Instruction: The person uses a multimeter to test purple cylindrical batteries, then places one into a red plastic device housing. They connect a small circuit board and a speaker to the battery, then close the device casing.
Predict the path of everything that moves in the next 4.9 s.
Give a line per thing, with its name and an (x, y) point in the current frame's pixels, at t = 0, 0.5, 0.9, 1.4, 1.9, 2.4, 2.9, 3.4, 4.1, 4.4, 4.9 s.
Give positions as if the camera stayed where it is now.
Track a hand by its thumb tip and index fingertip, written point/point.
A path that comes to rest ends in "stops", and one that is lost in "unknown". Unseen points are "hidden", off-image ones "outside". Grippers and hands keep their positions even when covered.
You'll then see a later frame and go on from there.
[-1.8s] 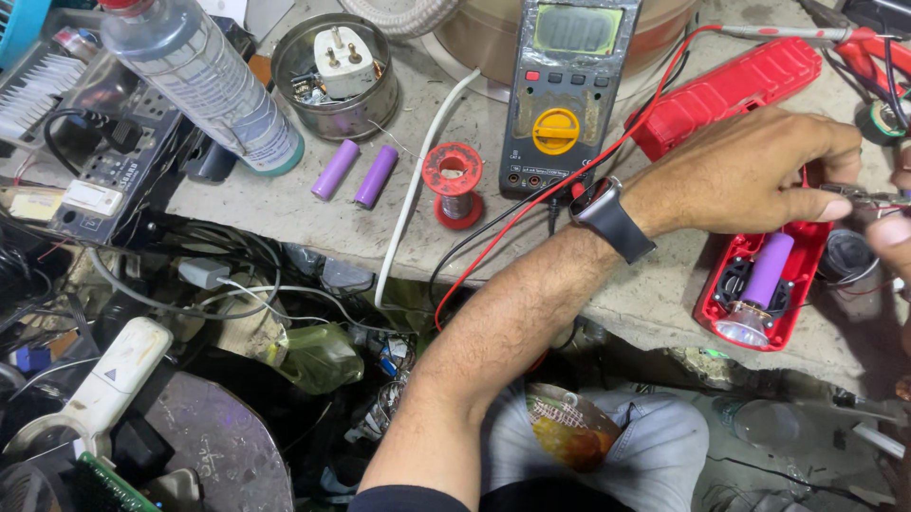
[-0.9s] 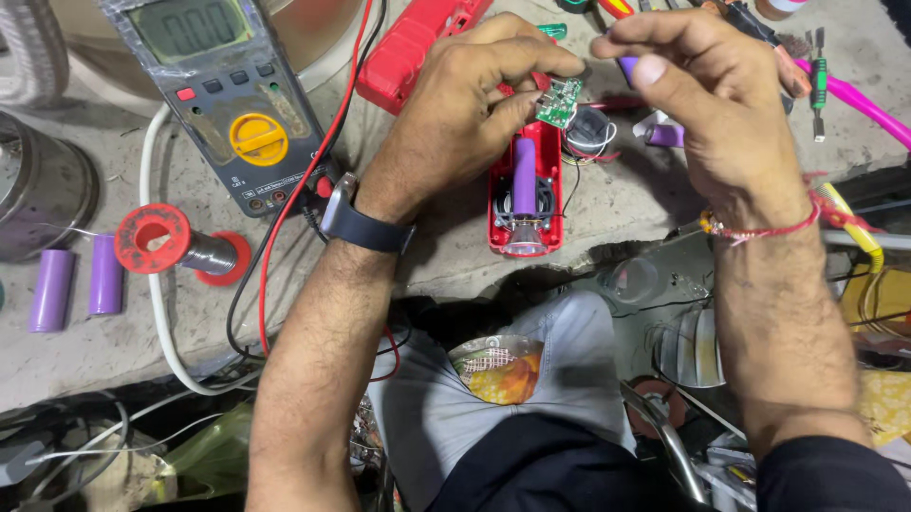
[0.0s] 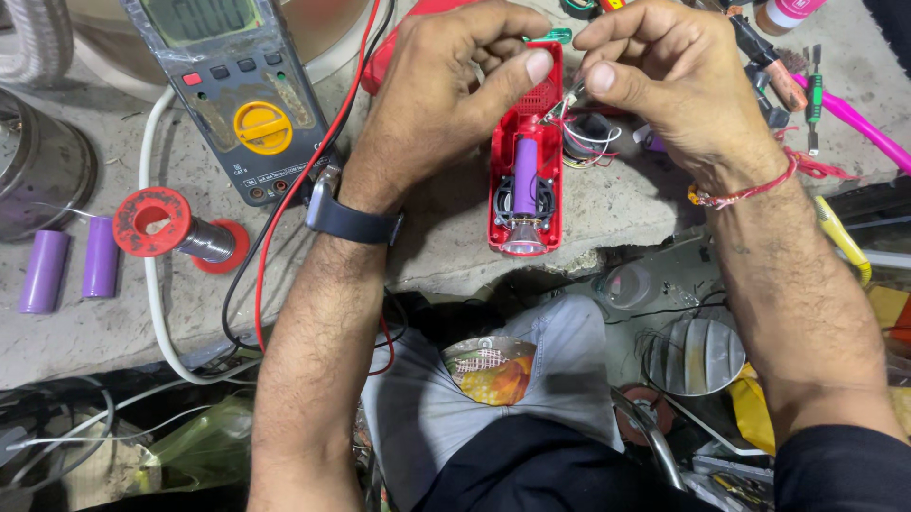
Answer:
red plastic device housing with battery: (527, 154) (527, 154) (527, 154) (527, 154) (527, 154) (527, 154) (527, 154) (528, 141) (522, 147) (516, 146) (512, 128)
small green circuit board: (567, 102) (547, 108) (551, 95) (552, 104) (554, 56) (570, 61) (567, 63) (508, 124) (532, 104) (569, 86) (541, 83)
left hand: (542, 60)/(544, 27) (550, 95)/(551, 78) (538, 86)/(536, 75) (538, 97)/(540, 87) (538, 70)/(521, 64) (540, 81)/(527, 77) (503, 92)/(490, 72) (516, 189)/(458, 60) (512, 156)/(485, 110) (539, 149)/(529, 142) (572, 169)/(562, 160)
right hand: (590, 72)/(591, 50) (556, 65)/(561, 45) (554, 149)/(566, 59) (553, 149)/(563, 70) (590, 98)/(579, 36) (591, 65)/(580, 45) (578, 92)/(638, 13) (525, 152)/(535, 55) (548, 128)/(565, 48) (602, 101)/(599, 34) (561, 108)/(577, 37)

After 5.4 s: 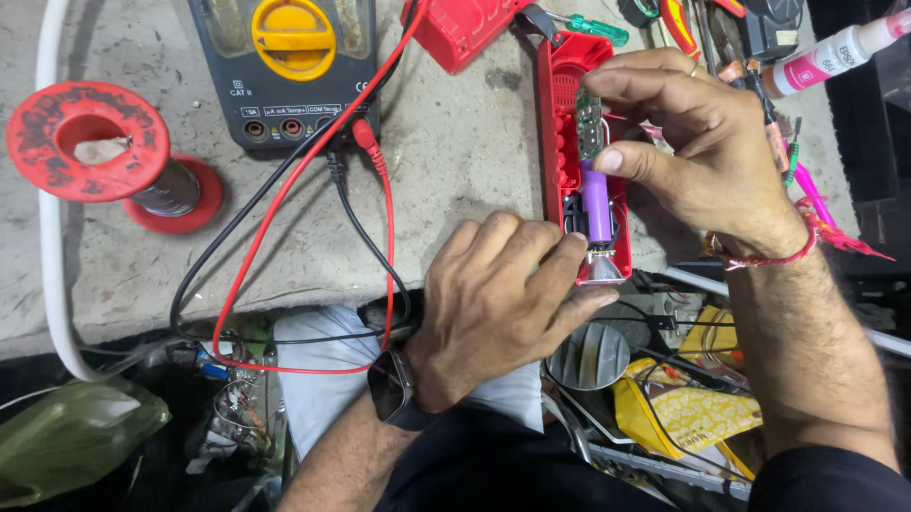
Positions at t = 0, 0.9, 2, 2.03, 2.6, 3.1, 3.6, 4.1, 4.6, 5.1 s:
red plastic device housing with battery: (584, 168) (568, 150) (575, 170) (576, 170) (579, 169) (576, 176) (577, 176) (579, 176) (584, 175) (602, 174)
small green circuit board: (589, 125) (559, 128) (564, 161) (566, 161) (563, 160) (554, 167) (554, 168) (560, 167) (581, 169) (599, 160)
left hand: (610, 295)/(576, 240) (597, 278)/(567, 227) (562, 122)/(527, 113) (564, 124)/(528, 115) (546, 132)/(528, 133) (537, 134)/(522, 115) (544, 131)/(524, 114) (549, 135)/(527, 134) (557, 164)/(545, 119) (603, 221)/(548, 67)
right hand: (598, 163)/(597, 90) (592, 173)/(599, 80) (583, 192)/(575, 117) (585, 192)/(577, 115) (580, 193)/(574, 120) (582, 185)/(563, 122) (583, 190)/(568, 107) (588, 186)/(576, 121) (608, 186)/(598, 114) (640, 196)/(663, 93)

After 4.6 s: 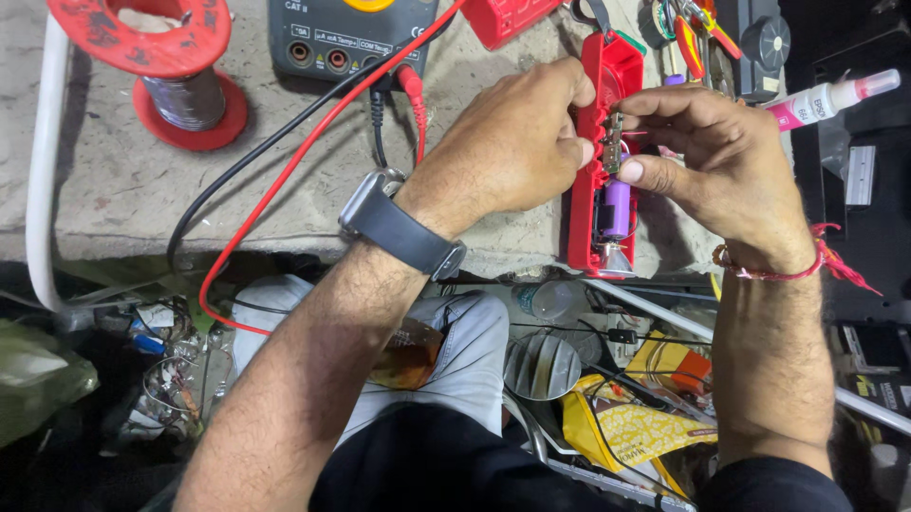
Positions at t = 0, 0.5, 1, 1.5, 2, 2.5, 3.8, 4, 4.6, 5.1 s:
red plastic device housing with battery: (604, 159) (623, 158) (643, 156) (635, 144) (608, 142) (621, 131) (642, 121) stops
small green circuit board: (612, 144) (630, 136) (630, 136) (631, 107) (609, 106) (626, 94) stops
small round speaker: (649, 152) (649, 152) (649, 152) (651, 160) (668, 209) (654, 215) stops
left hand: (579, 147)/(574, 105) (618, 201)/(585, 56) (651, 266)/(596, 92) (560, 197)/(574, 20) (501, 156)/outside (521, 144)/outside (534, 166)/outside (535, 167)/outside stops
right hand: (623, 173)/(625, 106) (652, 185)/(686, 93) (652, 232)/(731, 154) (653, 190)/(676, 124) (650, 229)/(712, 174) (685, 185)/(698, 170) (623, 140)/(633, 131) (626, 139)/(635, 126) (624, 147)/(622, 136) (645, 140)/(646, 126)

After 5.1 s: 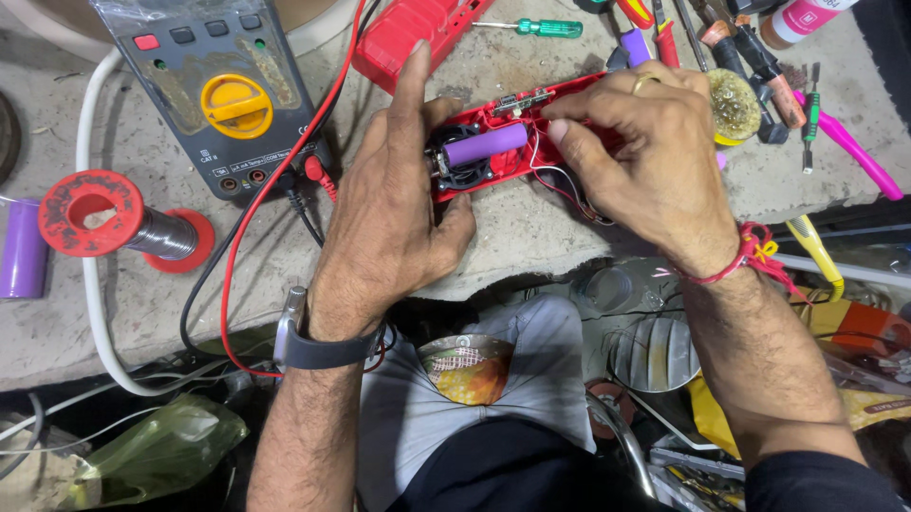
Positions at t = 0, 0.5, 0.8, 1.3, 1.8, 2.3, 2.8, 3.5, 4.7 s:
red plastic device housing with battery: (521, 134) (522, 135) (520, 135) (506, 153) (531, 145) (536, 140) (523, 135) (515, 132) (527, 133)
small green circuit board: (521, 101) (521, 101) (521, 101) (493, 108) (519, 112) (518, 108) (506, 102) (497, 102) (519, 104)
small round speaker: (609, 203) (609, 203) (609, 203) (609, 203) (609, 203) (608, 200) (621, 101) (581, 101) (579, 112)
left hand: (461, 203)/(406, 47) (461, 205)/(406, 48) (465, 206)/(431, 63) (491, 206)/(472, 103) (505, 201)/(492, 116) (499, 201)/(492, 114) (479, 206)/(477, 113) (469, 199)/(470, 108) (490, 201)/(490, 111)
right hand: (563, 136)/(561, 121) (553, 167)/(534, 137) (562, 147)/(545, 125) (535, 150)/(502, 107) (637, 138)/(627, 87) (620, 244)/(601, 175) (625, 156)/(625, 80) (603, 142)/(581, 76) (601, 148)/(604, 119)

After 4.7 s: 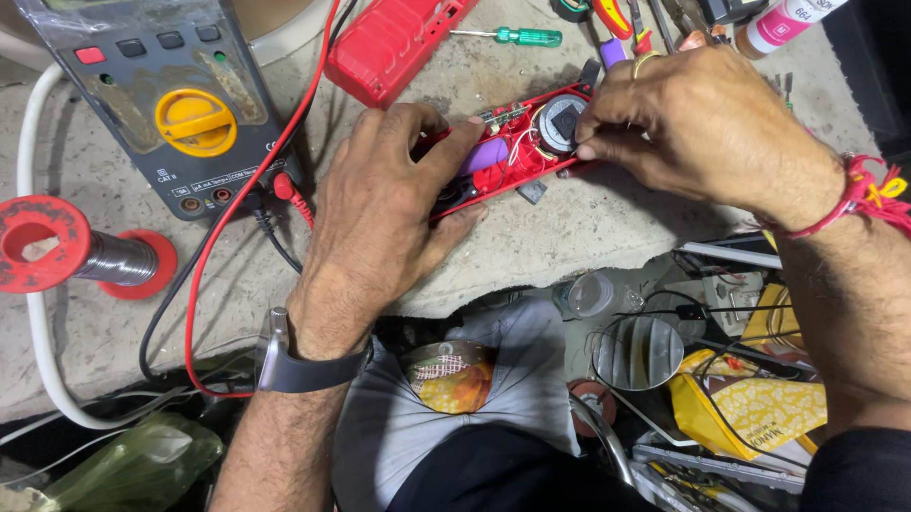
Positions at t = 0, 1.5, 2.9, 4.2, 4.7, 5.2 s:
red plastic device housing with battery: (512, 146) (519, 150) (498, 166) (460, 152) (477, 142) (467, 144)
small green circuit board: (503, 115) (513, 116) (447, 120) stops
small round speaker: (564, 122) (574, 126) (516, 133) stops
left hand: (474, 217)/(473, 125) (483, 218)/(480, 121) (455, 217)/(359, 70) (433, 207)/(263, 48) (440, 212)/(314, 66) (436, 206)/(299, 54)
right hand: (588, 160)/(590, 130) (575, 151)/(589, 107) (558, 194)/(597, 107) (605, 71)/(587, 72) (487, 311)/(461, 223) (551, 235)/(561, 155)

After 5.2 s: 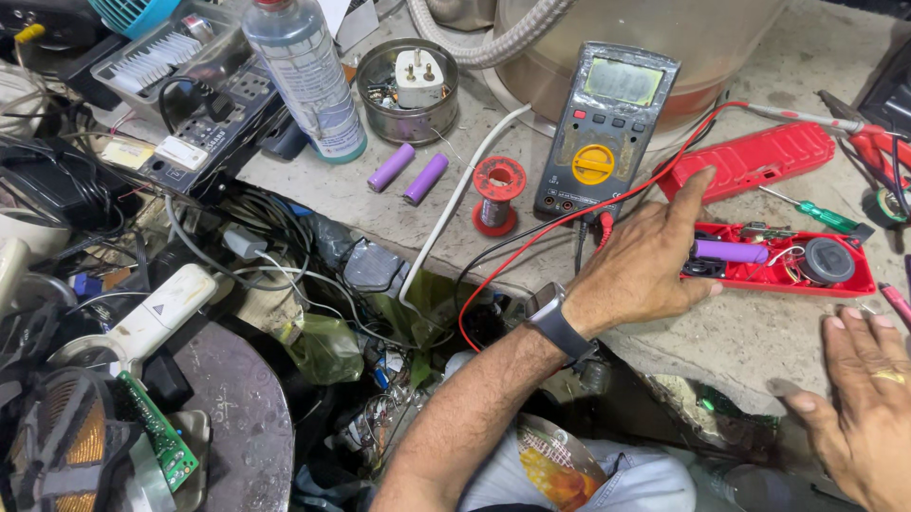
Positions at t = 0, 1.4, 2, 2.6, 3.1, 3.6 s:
red plastic device housing with battery: (776, 260) (776, 266) (776, 264) (777, 264) (776, 264) (800, 271)
left hand: (713, 291)/(700, 162) (712, 300)/(717, 184) (714, 299)/(714, 184) (715, 298)/(715, 183) (712, 299)/(713, 185) (735, 305)/(732, 180)
right hand: (787, 381)/(838, 325) (808, 376)/(851, 328) (809, 377)/(852, 328) (810, 378)/(853, 328) (805, 378)/(850, 336) (905, 389)/outside

